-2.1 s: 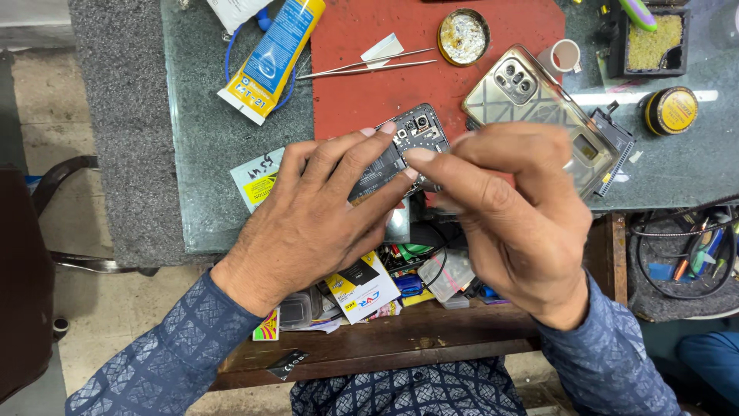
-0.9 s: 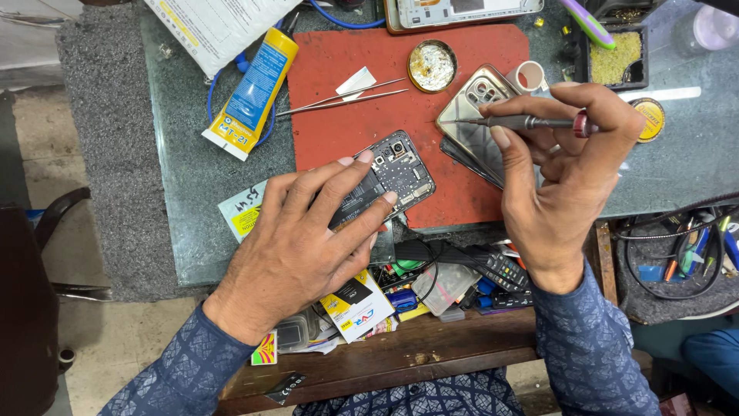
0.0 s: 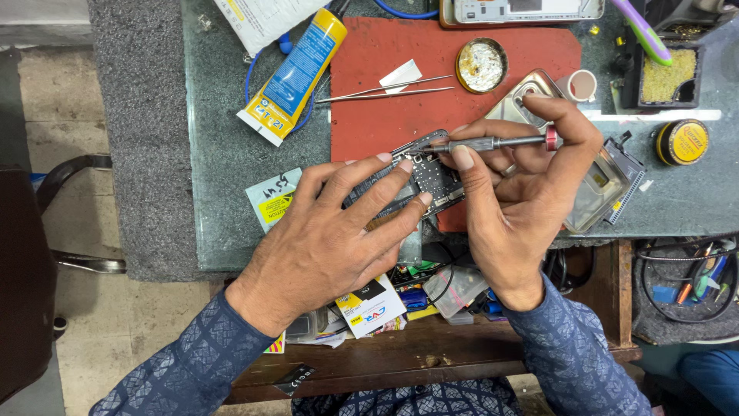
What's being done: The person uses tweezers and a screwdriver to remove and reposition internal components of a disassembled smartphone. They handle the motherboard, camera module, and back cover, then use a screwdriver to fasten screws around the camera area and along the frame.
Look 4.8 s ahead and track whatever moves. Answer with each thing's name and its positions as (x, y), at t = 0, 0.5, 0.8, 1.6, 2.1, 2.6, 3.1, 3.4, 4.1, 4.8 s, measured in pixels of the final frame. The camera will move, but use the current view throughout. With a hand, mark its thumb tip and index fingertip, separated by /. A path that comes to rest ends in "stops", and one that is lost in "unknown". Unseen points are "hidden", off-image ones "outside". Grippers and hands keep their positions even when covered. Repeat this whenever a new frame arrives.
precision screwdriver with red cap: (494, 143) (489, 145) (489, 147) (426, 124) (427, 128) (425, 127) (580, 83) (630, 118) (637, 126) (631, 158)
clear patterned phone case: (557, 150) (557, 150) (557, 150) (557, 150) (557, 150) (557, 150) (557, 150) (557, 150) (557, 150) (540, 152)
left hand: (397, 248)/(422, 203) (396, 248)/(420, 204) (397, 248)/(422, 203) (399, 240)/(422, 201) (399, 241)/(422, 201) (398, 240)/(421, 201) (400, 239)/(419, 199) (389, 239)/(413, 197) (379, 244)/(405, 209) (376, 237)/(405, 200)
right hand: (465, 147)/(531, 107) (464, 149)/(530, 109) (464, 153)/(529, 111) (436, 133)/(408, 78) (421, 136)/(410, 112) (420, 129)/(403, 105) (529, 120)/(607, 60) (592, 143)/(687, 104) (592, 125)/(662, 97) (576, 155)/(594, 152)

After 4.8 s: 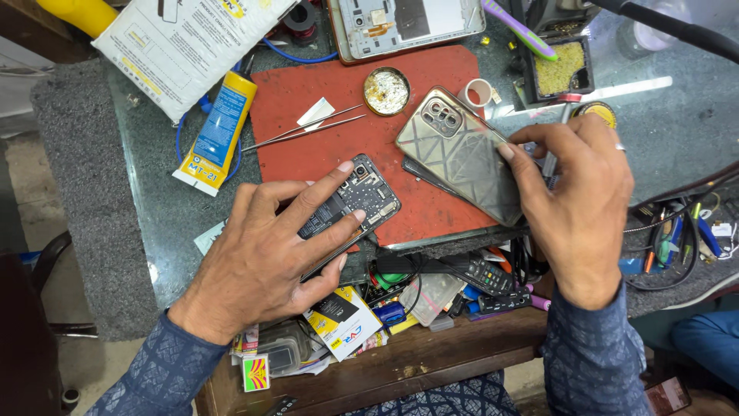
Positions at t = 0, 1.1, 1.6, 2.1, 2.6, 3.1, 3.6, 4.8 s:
precision screwdriver with red cap: (557, 144) (515, 163) (553, 112) (423, 130) (469, 138) (497, 131) (500, 135) (501, 164)
clear patterned phone case: (462, 156) (428, 172) stops
left hand: (337, 260)/(356, 220) (337, 261)/(356, 222) (339, 264)/(356, 226) (334, 271)/(356, 231) (338, 267)/(357, 228) (345, 260)/(359, 222) (352, 257)/(361, 218) (356, 259)/(364, 217)
right hand: (508, 150)/(524, 144) (475, 171)/(487, 167) (507, 147)/(520, 89) (411, 145)/(434, 77) (455, 149)/(488, 84) (487, 138)/(534, 92) (488, 138)/(504, 96) (487, 170)/(535, 128)

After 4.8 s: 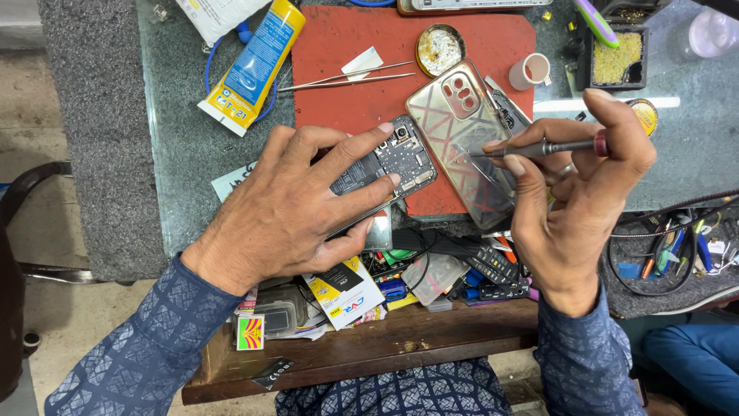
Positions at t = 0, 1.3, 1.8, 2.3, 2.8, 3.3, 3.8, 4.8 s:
precision screwdriver with red cap: (540, 149) (489, 102) (487, 104) (431, 91) (449, 86) (444, 92) (518, 79) (526, 146)
right hand: (520, 155)/(590, 113) (462, 102)/(530, 60) (455, 104)/(522, 66) (439, 103)/(426, 53) (432, 107)/(437, 64) (430, 110)/(423, 61) (490, 99)/(556, 31) (502, 155)/(575, 102)

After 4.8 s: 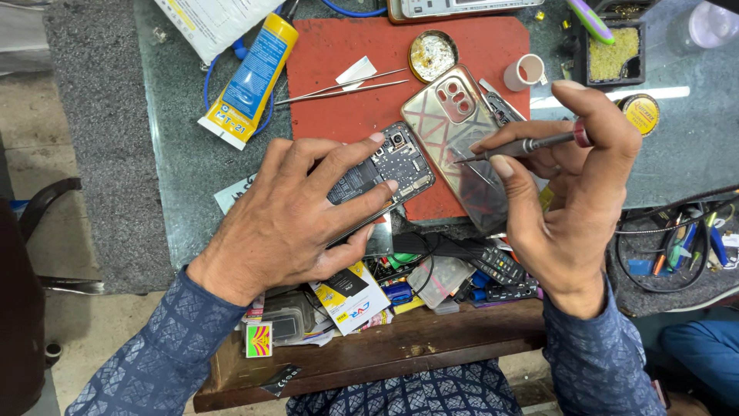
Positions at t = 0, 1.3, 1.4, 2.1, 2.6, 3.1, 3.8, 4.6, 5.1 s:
precision screwdriver with red cap: (524, 147) (491, 133) (490, 132) (491, 131) (490, 131) (485, 133) (487, 139) (442, 132) (432, 133)
left hand: (367, 233)/(383, 192) (369, 235)/(385, 194) (369, 236)/(385, 195) (367, 236)/(386, 195) (368, 235)/(387, 194) (392, 234)/(406, 156) (388, 230)/(405, 174) (384, 230)/(392, 178) (387, 229)/(395, 177)
right hand: (501, 156)/(571, 101) (468, 140)/(531, 89) (466, 139)/(530, 90) (469, 137)/(533, 90) (465, 138)/(530, 91) (462, 142)/(525, 95) (460, 148)/(520, 114) (447, 134)/(442, 91) (441, 138)/(432, 99)

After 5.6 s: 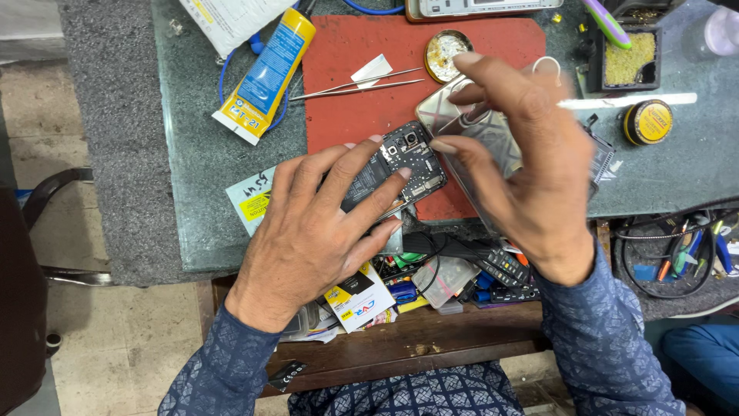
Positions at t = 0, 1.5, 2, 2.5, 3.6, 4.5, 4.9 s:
precision screwdriver with red cap: (466, 119) (509, 167) (515, 179) (530, 175) (458, 155) (453, 138) (504, 113)
left hand: (395, 227)/(404, 177) (419, 200)/(418, 180) (417, 203)/(414, 186) (423, 218)/(404, 149) (404, 209)/(376, 144) (389, 198)/(373, 142) (377, 191)/(366, 144)
right hand: (453, 136)/(479, 81) (481, 175)/(560, 129) (483, 183)/(559, 143) (490, 178)/(569, 138) (458, 155)/(462, 113) (450, 153)/(466, 91) (488, 120)/(532, 78)

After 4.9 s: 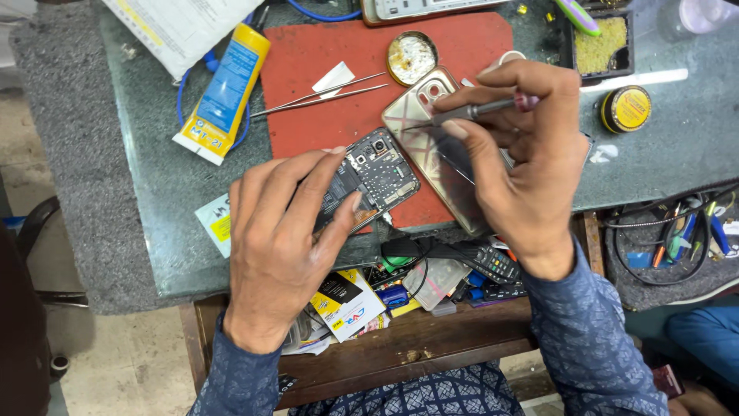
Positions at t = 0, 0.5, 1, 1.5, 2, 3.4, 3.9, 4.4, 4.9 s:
precision screwdriver with red cap: (476, 111) (483, 130) (435, 175) (436, 178) (430, 186) (394, 162) (387, 160) hidden hidden
left hand: (356, 199)/(338, 153) (356, 194)/(337, 155) (358, 196)/(347, 176) (357, 200)/(348, 184) (357, 200)/(351, 185) (334, 185)/(329, 176) (332, 179)/(319, 180) (325, 181)/(314, 185) (337, 191)/(329, 181)
right hand: (461, 119)/(499, 74) (467, 134)/(527, 109) (430, 178)/(480, 141) (428, 185)/(471, 145) (419, 188)/(463, 149) (413, 157)/(404, 112) (396, 163)/(382, 141) (391, 156)/(375, 130) (397, 155)/(400, 125)

